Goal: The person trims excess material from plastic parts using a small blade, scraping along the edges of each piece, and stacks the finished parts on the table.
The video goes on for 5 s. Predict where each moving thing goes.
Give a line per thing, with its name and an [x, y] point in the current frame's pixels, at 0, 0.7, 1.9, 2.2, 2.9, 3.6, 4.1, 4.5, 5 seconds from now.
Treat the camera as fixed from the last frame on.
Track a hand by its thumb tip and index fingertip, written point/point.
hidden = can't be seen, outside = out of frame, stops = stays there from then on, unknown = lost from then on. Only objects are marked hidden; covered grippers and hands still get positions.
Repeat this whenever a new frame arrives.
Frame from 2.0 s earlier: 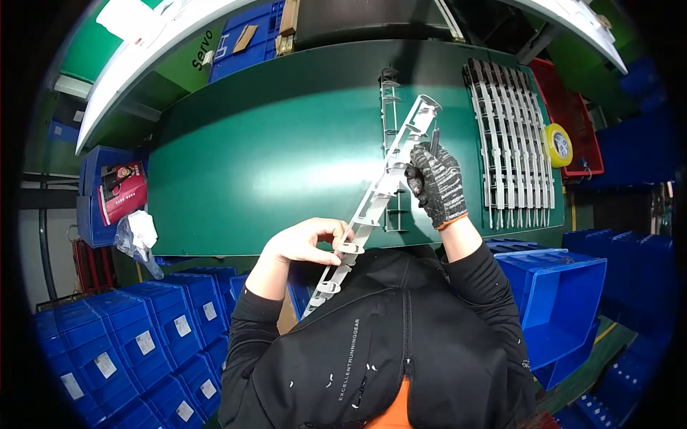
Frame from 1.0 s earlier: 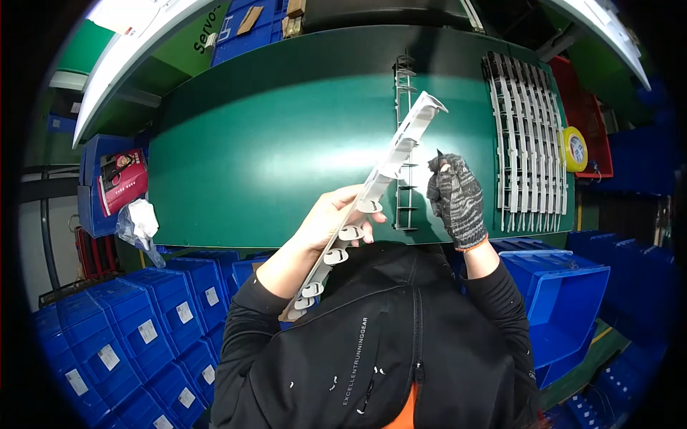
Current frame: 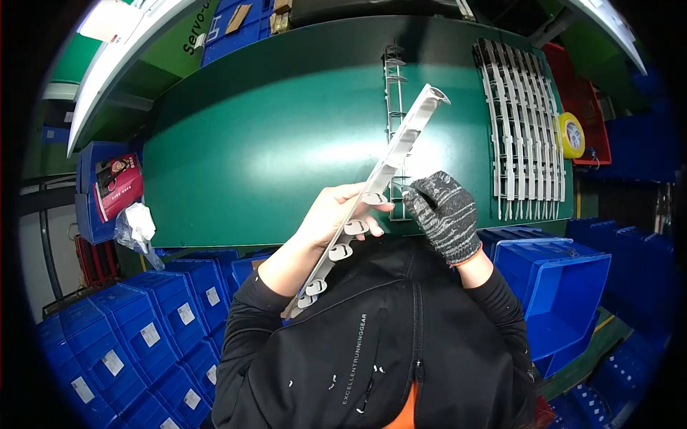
long white ribbed plastic part: [371, 191] [376, 188] [438, 160] [432, 172] [426, 163] [429, 180] [413, 176] [417, 172] [435, 156]
small trimming blade: [405, 189] [415, 179] [508, 142] [456, 163] [465, 170] [456, 180] [424, 184] [430, 178] [439, 159]
left hand: [373, 200]/[383, 190] [371, 190]/[387, 190] [373, 200]/[388, 185] [379, 210]/[396, 196] [376, 199]/[390, 194] [389, 219]/[395, 210] [393, 221]/[392, 208] [395, 215]/[396, 202] [398, 194]/[395, 162]
right hand: [414, 197]/[417, 190] [423, 187]/[429, 183] [507, 153]/[483, 153] [459, 172]/[450, 174] [462, 177]/[451, 181] [462, 180]/[455, 181] [431, 196]/[432, 191] [434, 193]/[432, 187] [449, 161]/[442, 161]

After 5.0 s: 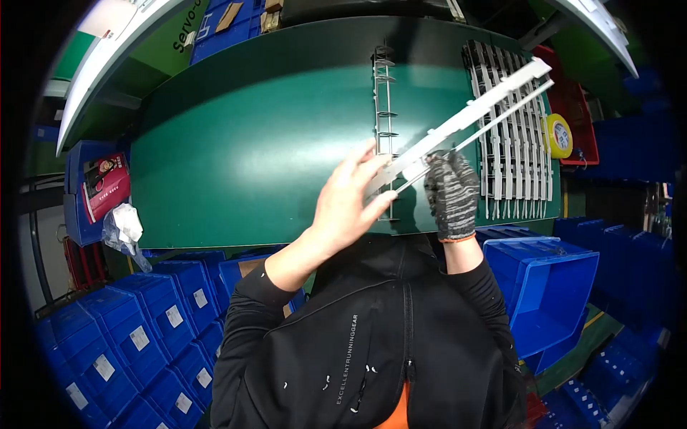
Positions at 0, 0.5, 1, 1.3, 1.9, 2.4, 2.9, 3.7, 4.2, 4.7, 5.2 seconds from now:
long white ribbed plastic part: [424, 156] [408, 118] [407, 114] [425, 141] [375, 129] [345, 115] [341, 134] stops
long white ribbed plastic part: [383, 124] [383, 124] [383, 124] [383, 124] [383, 124] [384, 124] [373, 118] [292, 215] [322, 238] [319, 241] [325, 237]
small trimming blade: [427, 159] [388, 168] [414, 181] [437, 147] [375, 182] [383, 155] [383, 159] [384, 169] [370, 190] [424, 169] [371, 188]
left hand: [386, 193]/[384, 162] [360, 171]/[366, 181] [360, 170]/[358, 174] [359, 181]/[366, 186] [324, 161]/[351, 166] [305, 158]/[330, 161] [306, 155]/[306, 147] [315, 128]/[309, 143] [359, 170]/[365, 178] stops
right hand: [437, 161]/[431, 161] [399, 183]/[395, 173] [414, 179]/[401, 203] [421, 154]/[413, 157] [385, 190]/[384, 184] [382, 167]/[389, 158] [393, 185]/[398, 171] [397, 193]/[392, 185] [380, 208]/[379, 200] [430, 182]/[426, 180] [379, 208]/[371, 193]

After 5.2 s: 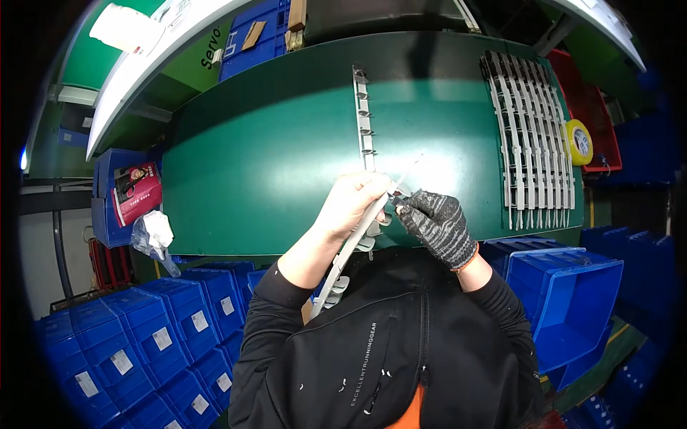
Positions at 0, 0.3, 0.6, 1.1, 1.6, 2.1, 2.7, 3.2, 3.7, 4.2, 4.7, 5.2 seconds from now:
long white ribbed plastic part: [351, 245] [356, 236] [390, 165] [241, 152] [412, 166] [376, 196] [368, 192] [369, 190] [368, 186] [375, 183] [387, 189] [392, 196]
small trimming blade: [395, 198] [429, 178] [427, 167] [429, 178] [533, 150] [429, 140] [417, 172] [401, 188] [401, 187] [431, 171] [419, 162] [441, 157]
left hand: [387, 181]/[394, 191] [387, 179]/[396, 186] [396, 183]/[395, 180] [109, 213]/[126, 223] [246, 195]/[264, 198] [378, 165]/[404, 194] [369, 163]/[392, 183] [374, 163]/[391, 180] [370, 159]/[388, 180] [371, 158]/[381, 180] [392, 175]/[378, 191] [395, 181]/[387, 194]
right hand: [402, 217]/[395, 203] [420, 194]/[417, 202] [408, 187]/[408, 194] [415, 189]/[410, 187] [505, 144]/[502, 143] [425, 159]/[431, 147] [421, 186]/[427, 184] [409, 197]/[416, 195] [410, 196]/[416, 192] [434, 184]/[429, 186] [431, 177]/[428, 176] [437, 174]/[431, 175]

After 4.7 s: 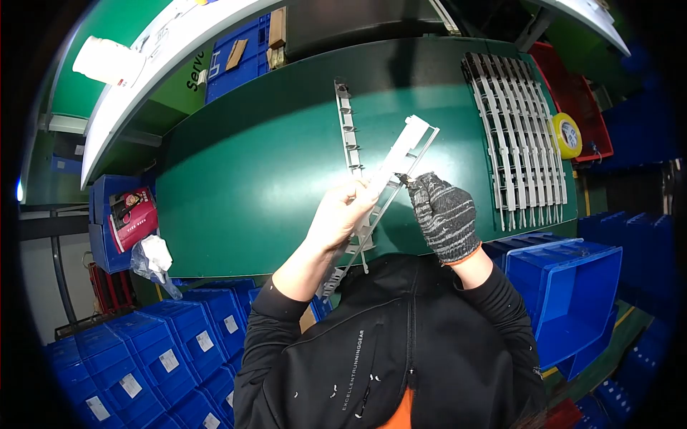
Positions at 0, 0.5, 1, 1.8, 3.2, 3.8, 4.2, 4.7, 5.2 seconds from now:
long white ribbed plastic part: [371, 209] [377, 215] [388, 215] [408, 153] [412, 141] [443, 154] [502, 146] [498, 159] [427, 175]
small trimming blade: [403, 178] [424, 170] [455, 169] [402, 206] [401, 218] [454, 174] [514, 187] [503, 190] [436, 196]
left hand: [376, 193]/[364, 210] [381, 198]/[374, 211] [373, 213]/[378, 205] [357, 209]/[365, 225] [377, 205]/[378, 215] [413, 205]/[406, 180] [452, 154]/[438, 125] [475, 275]/[475, 268] [363, 207]/[345, 188]
right hand: [415, 192]/[412, 190] [421, 189]/[416, 190] [443, 179]/[437, 178] [417, 213]/[414, 208] [401, 236]/[399, 233] [446, 191]/[451, 181] [508, 205]/[510, 192] [499, 207]/[502, 191] [437, 204]/[439, 198]

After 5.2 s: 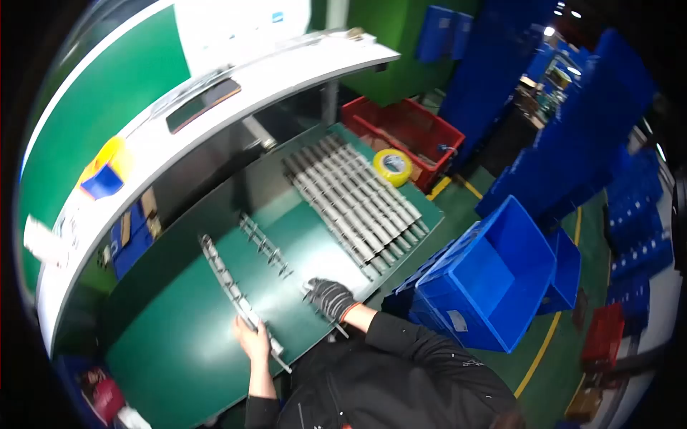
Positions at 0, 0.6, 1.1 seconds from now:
long white ribbed plastic part: [238, 300] [223, 302] [259, 302]
long white ribbed plastic part: [290, 275] [285, 257] [272, 291]
small trimming blade: [306, 286] [309, 278] [287, 293]
left hand: [258, 323]/[238, 315] [233, 329]/[225, 320] [253, 309]/[256, 301]
right hand: [309, 292]/[310, 286] [312, 286]/[311, 276] [288, 307]/[285, 306]

